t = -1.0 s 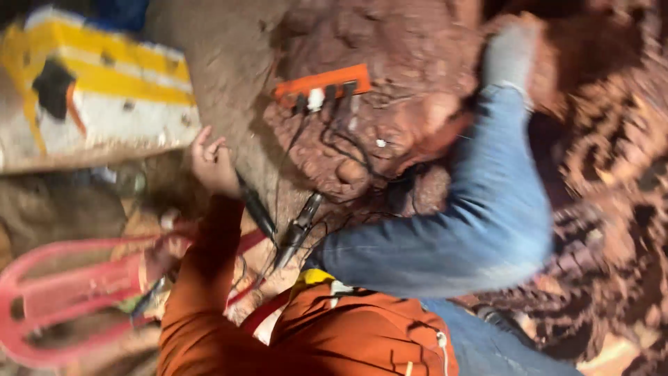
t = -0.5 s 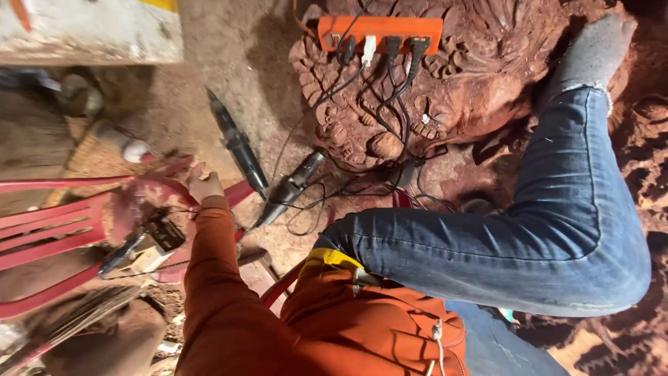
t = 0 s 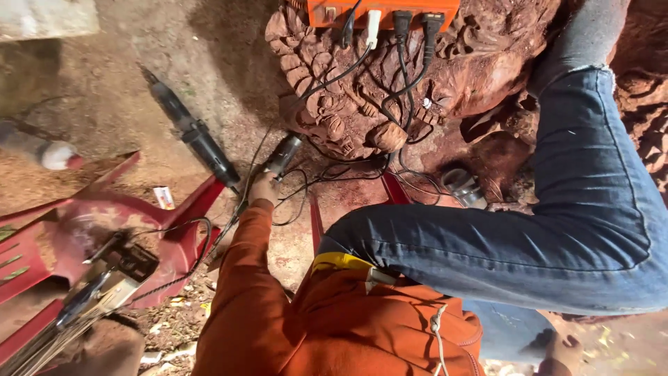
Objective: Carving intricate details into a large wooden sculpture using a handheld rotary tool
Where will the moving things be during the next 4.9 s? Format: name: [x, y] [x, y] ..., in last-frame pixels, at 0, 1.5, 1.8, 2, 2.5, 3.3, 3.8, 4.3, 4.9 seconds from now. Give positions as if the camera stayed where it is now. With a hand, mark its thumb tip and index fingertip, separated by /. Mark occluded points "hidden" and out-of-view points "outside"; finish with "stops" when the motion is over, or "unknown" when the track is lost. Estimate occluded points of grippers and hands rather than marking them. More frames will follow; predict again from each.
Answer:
black power plug: hidden [329, 183] [363, 201] [402, 164] [431, 33] [377, 79] [404, 29] [409, 24] [405, 20]
grey and black rotary tool: [273, 167] [329, 181] stops
orange power strip: [382, 13] [382, 13] [382, 13] [382, 13] [399, 16] outside outside outside outside
left hand: [277, 184]/[276, 175] [335, 178]/[330, 172] [369, 207]/[367, 201] [413, 184]/[417, 173] [349, 53]/outside [355, 43]/outside [362, 52]/outside [362, 51]/outside [365, 27]/outside
right hand: [557, 327]/[571, 335] [625, 368]/[637, 364] outside [478, 213]/[513, 165] [408, 45]/[404, 52] [367, 111]/[371, 110] [399, 49]/[399, 69] [408, 40]/[398, 68] [402, 35]/[400, 59]

